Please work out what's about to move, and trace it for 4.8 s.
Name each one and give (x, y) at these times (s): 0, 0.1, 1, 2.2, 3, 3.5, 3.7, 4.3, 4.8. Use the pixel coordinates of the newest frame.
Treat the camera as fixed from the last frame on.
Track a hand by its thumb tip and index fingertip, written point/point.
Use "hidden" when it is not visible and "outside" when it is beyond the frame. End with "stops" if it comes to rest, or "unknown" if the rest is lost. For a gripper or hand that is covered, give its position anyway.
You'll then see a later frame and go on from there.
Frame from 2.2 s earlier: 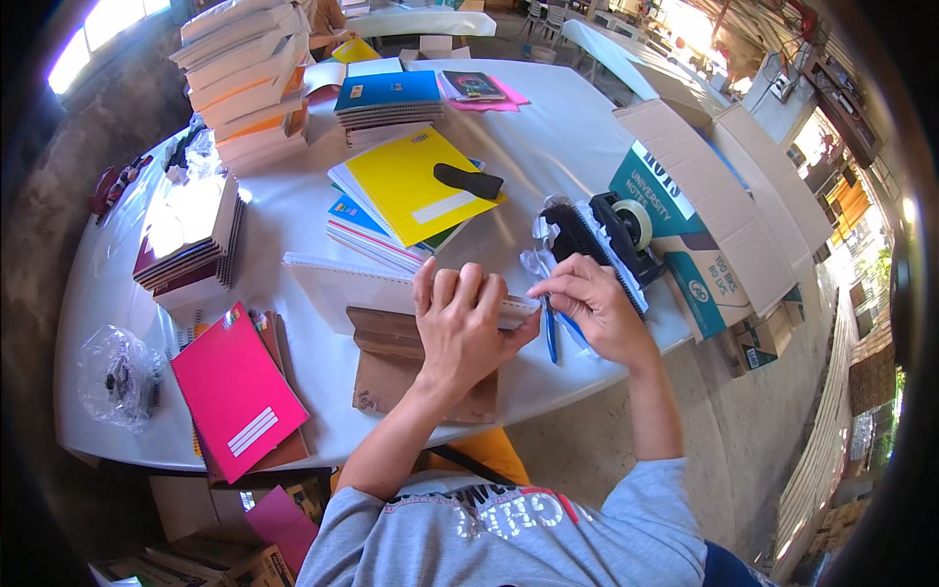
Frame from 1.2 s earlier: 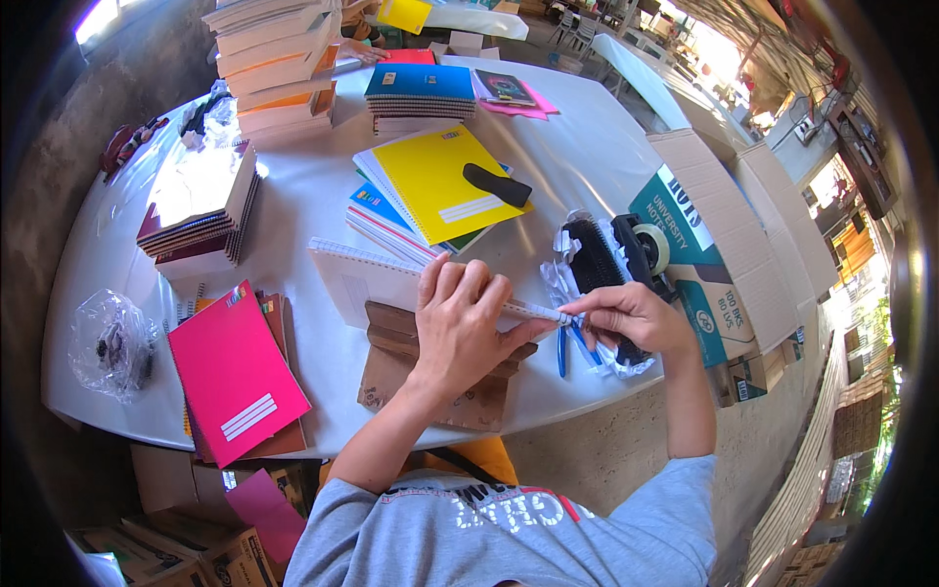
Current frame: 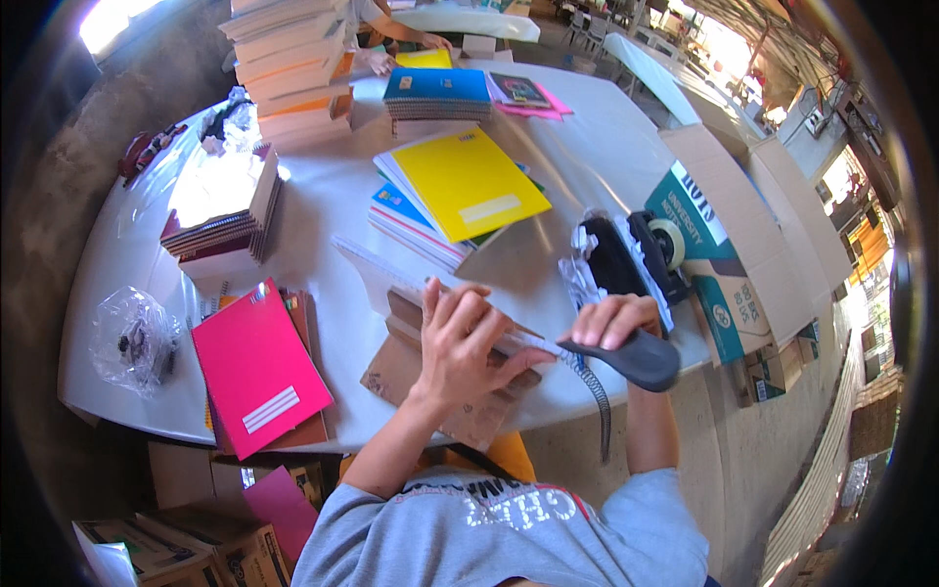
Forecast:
white notebook: (423, 299) (422, 293) (402, 291) (493, 296) (480, 289) (473, 309) (467, 301) (513, 263) (510, 290)
black rubber pad: (631, 357) (600, 348) (529, 323) (487, 231) (441, 217) (376, 233) (421, 172) (490, 182) (490, 182)
wooden slotted stand: (437, 374) (442, 373) (438, 379) (450, 370) (449, 364) (449, 369) (456, 364) stops
black spiral coil: (599, 396) (604, 391) (590, 357) (539, 287) (508, 289) (493, 301) (488, 293) (502, 213) (402, 305)
left hand: (541, 354)/(505, 322) (542, 357)/(506, 323) (536, 345)/(495, 275) (469, 281)/(422, 226) (440, 269)/(363, 202) (434, 285)/(361, 216) (427, 279)/(355, 226) (365, 179)/(296, 105) (336, 199)/(380, 188)
right hand: (625, 352)/(607, 348) (581, 349)/(576, 346) (550, 312)/(528, 299) (508, 239)/(485, 221) (443, 226)/(419, 211) (393, 238)/(376, 227) (447, 181)/(433, 165) (490, 290)/(456, 278) (577, 251)/(580, 200)

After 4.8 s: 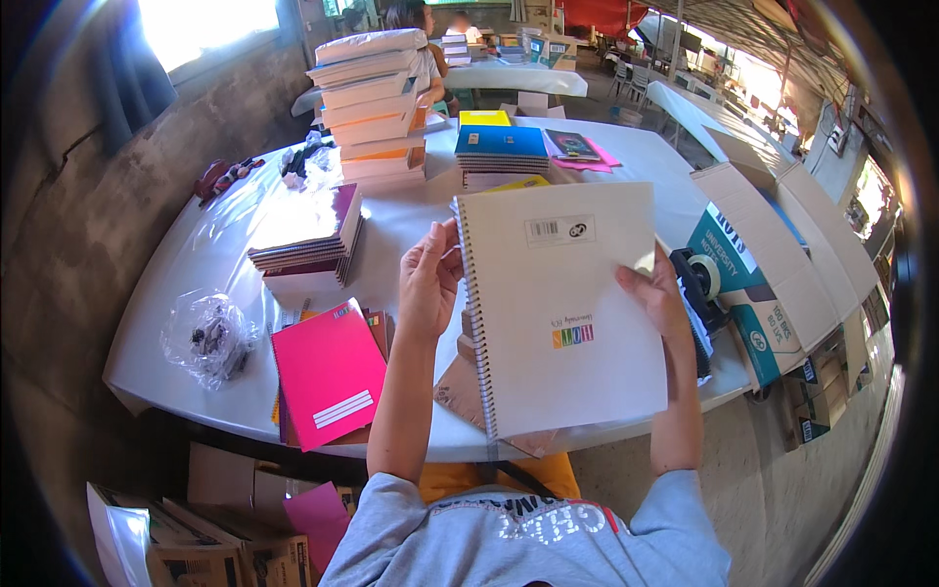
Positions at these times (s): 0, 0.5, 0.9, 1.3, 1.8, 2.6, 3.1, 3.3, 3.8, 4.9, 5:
white notebook: (565, 308) (563, 322) (542, 331) (493, 351) (322, 358) (334, 378) stops
yellow notebook: (519, 183) (519, 183) (519, 183) (519, 183) (519, 183) (519, 183) (519, 183) (503, 161) (482, 143) (435, 84) (434, 79)
wooden slotted stand: (461, 382) (461, 382) (461, 382) (461, 382) (461, 382) (518, 374) (523, 386) stops
black spiral coil: (475, 320) (485, 324) (467, 318) (424, 352) (258, 373) (285, 393) stops
left hand: (432, 224)/(464, 219) (438, 250)/(452, 252) (432, 250)/(444, 252) (371, 289)/(377, 297) (226, 432)/(213, 412) (470, 266)/(467, 250) (503, 258)/(481, 237) (508, 261)/(482, 241) (532, 290)/(505, 243) (529, 299)/(504, 242) (528, 299)/(504, 242)
right hand: (617, 269)/(618, 230) (614, 309)/(626, 288) (597, 348)/(606, 321) (559, 370)/(567, 331) (383, 350)/(366, 353) (567, 370)/(565, 337) (591, 215)/(594, 215) (562, 216)/(569, 221) (579, 219)/(587, 213) (586, 187)/(590, 176) (585, 184)/(589, 172)

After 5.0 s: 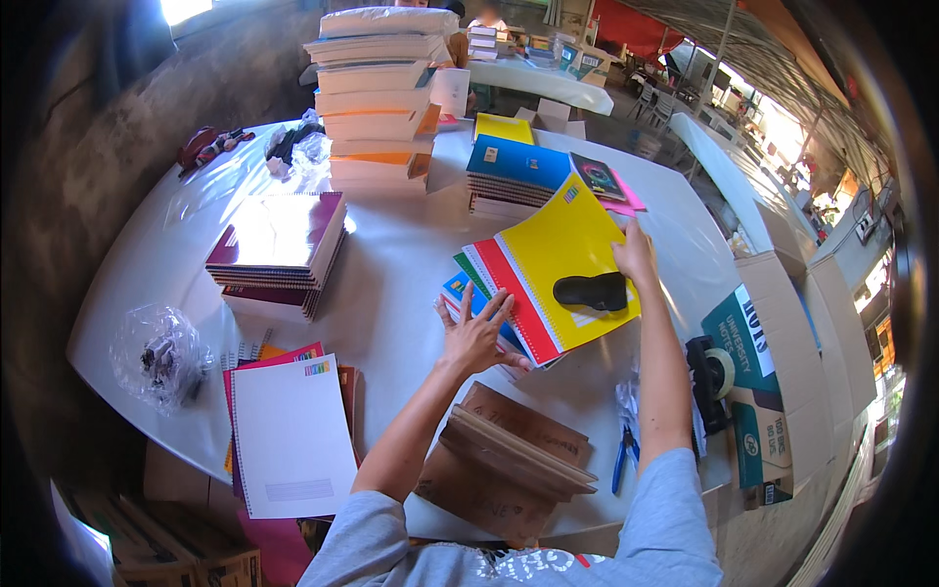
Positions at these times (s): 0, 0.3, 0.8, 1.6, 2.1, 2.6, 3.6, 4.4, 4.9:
yellow notebook: (569, 266) (583, 230) (647, 175) (530, 456) (490, 474) (522, 470) (536, 357) (523, 419) (556, 510)
left hand: (526, 372)/(509, 297) (523, 367)/(507, 297) (526, 357)/(508, 291) (416, 414)/(397, 372) (415, 446)/(403, 418) (461, 471)/(448, 443) (445, 387)/(433, 372) (425, 422)/(421, 403) (619, 472)/(618, 426)
right hand: (615, 241)/(623, 228) (608, 200)/(611, 180) (680, 185)/(684, 173) (608, 480)/(632, 447) (533, 502)/(544, 489) (552, 496)/(565, 477) (607, 398)/(626, 372) (548, 470)/(576, 427) (653, 375)/(667, 357)

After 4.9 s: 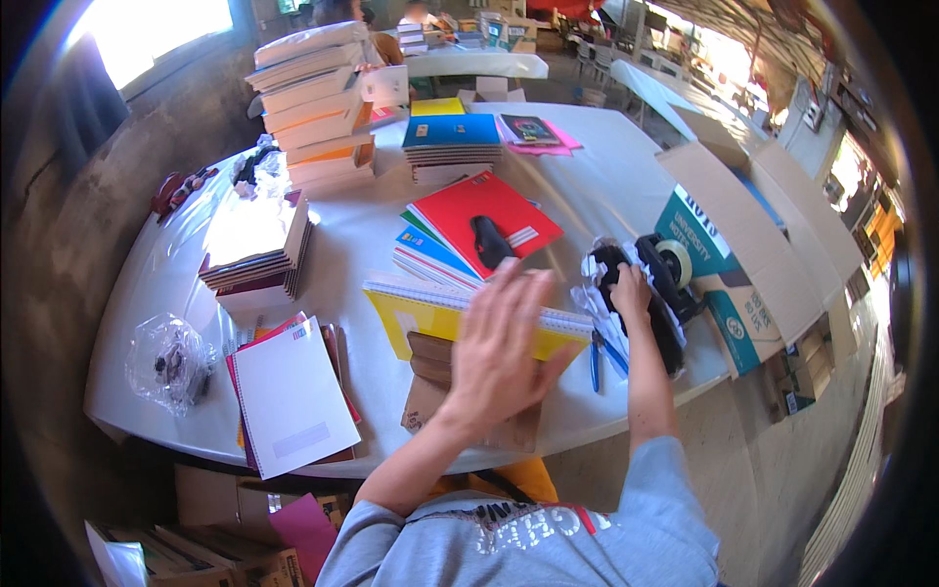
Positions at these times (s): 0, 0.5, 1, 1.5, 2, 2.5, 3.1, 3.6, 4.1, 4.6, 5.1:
yellow notebook: (448, 320) (466, 319) (464, 321) (459, 324) (435, 324) (429, 334) (434, 328) (426, 335) (430, 330) (431, 326) (498, 342)
black rubber pad: (491, 242) (491, 242) (491, 242) (491, 242) (491, 242) (487, 238) (500, 214) (610, 363) (590, 340) (561, 320) (549, 295)
wooden slotted stand: (462, 396) (462, 396) (462, 396) (462, 396) (462, 396) (440, 403) (444, 407) (454, 406) (460, 402) (460, 402) (468, 413)
black spiral coil: hidden hidden (612, 318) (604, 345) (604, 359) (604, 388) (609, 402) (625, 419) (616, 374) (619, 370) (595, 358)
left hand: (558, 338)/(534, 287) (588, 340)/(547, 317) (583, 343)/(555, 328) (586, 355)/(556, 330) (556, 356)/(515, 329) (550, 380)/(513, 347) (565, 373)/(520, 334) (561, 367)/(511, 331) (563, 367)/(509, 338) (560, 366)/(512, 308) (532, 353)/(475, 292)
right hand: (613, 284)/(621, 265) (663, 251)/(657, 214) (613, 327)/(607, 307) (604, 344)/(591, 336) (604, 355)/(585, 345) (480, 250)/(503, 213) (511, 228)/(515, 219) (591, 344)/(584, 345) (585, 332)/(585, 328) (577, 322)/(567, 317) (559, 309)/(549, 299)

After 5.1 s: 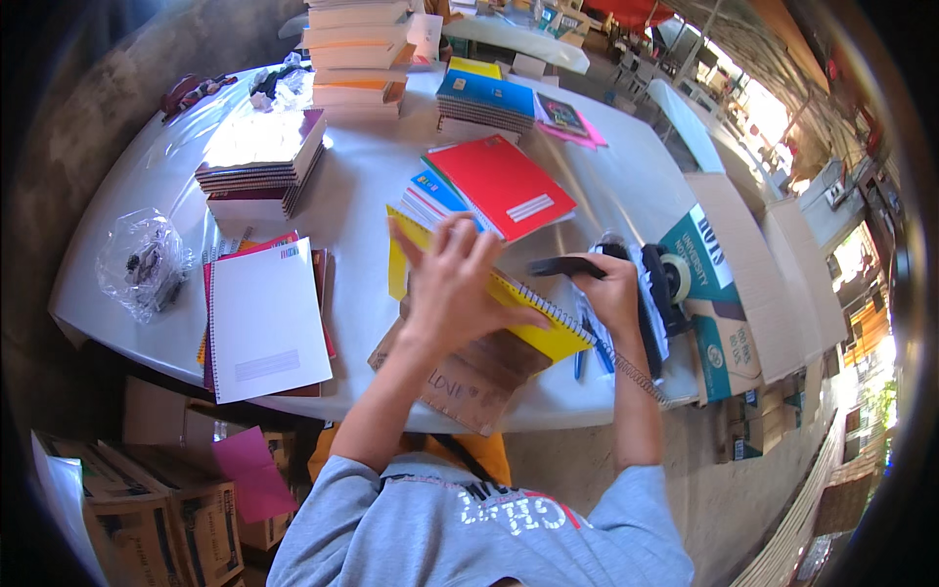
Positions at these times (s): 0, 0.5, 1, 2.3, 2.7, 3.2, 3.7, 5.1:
yellow notebook: (506, 301) (507, 301) (513, 296) (487, 302) (482, 299) (478, 270) (522, 281) (313, 243)
black rubber pad: (566, 267) (567, 252) (541, 254) (441, 171) (486, 187) (495, 187) stops
black spiral coil: (594, 342) (566, 317) (544, 294) (497, 289) (496, 285) (478, 287) (429, 282) hidden
left hand: (537, 320)/(495, 244) (506, 304)/(466, 247) (489, 285)/(441, 230) (456, 276)/(394, 211) (439, 257)/(382, 213) (414, 195)/(406, 88) (403, 175)/(424, 181) (150, 273)/(151, 257)
right hand: (570, 284)/(563, 272) (544, 266)/(530, 254) (511, 252)/(497, 236) (474, 171)/(462, 147) (500, 213)/(498, 183) (513, 244)/(475, 228) (600, 245)/(613, 214) (378, 234)/(369, 188)

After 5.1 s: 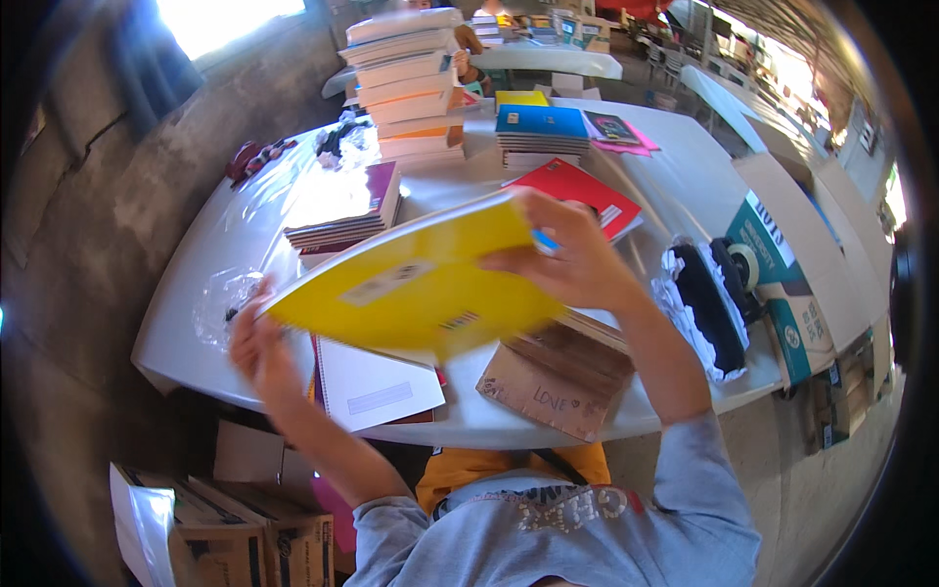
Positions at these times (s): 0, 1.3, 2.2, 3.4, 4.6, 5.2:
yellow notebook: (418, 282) (362, 360) stops
red notebook: (584, 195) (568, 219) (597, 90) (554, 348) (595, 238) (555, 302)
left hand: (270, 316)/(268, 302) (569, 274)/(549, 240) (560, 213)/(527, 190) (508, 335)/(484, 307) (505, 300)/(489, 273) (487, 332)/(476, 319)
right hand: (488, 266)/(477, 228) (609, 206)/(614, 204) (659, 104)/(672, 95) (605, 389)/(612, 376) (639, 290)/(643, 277) (609, 355)/(615, 324)

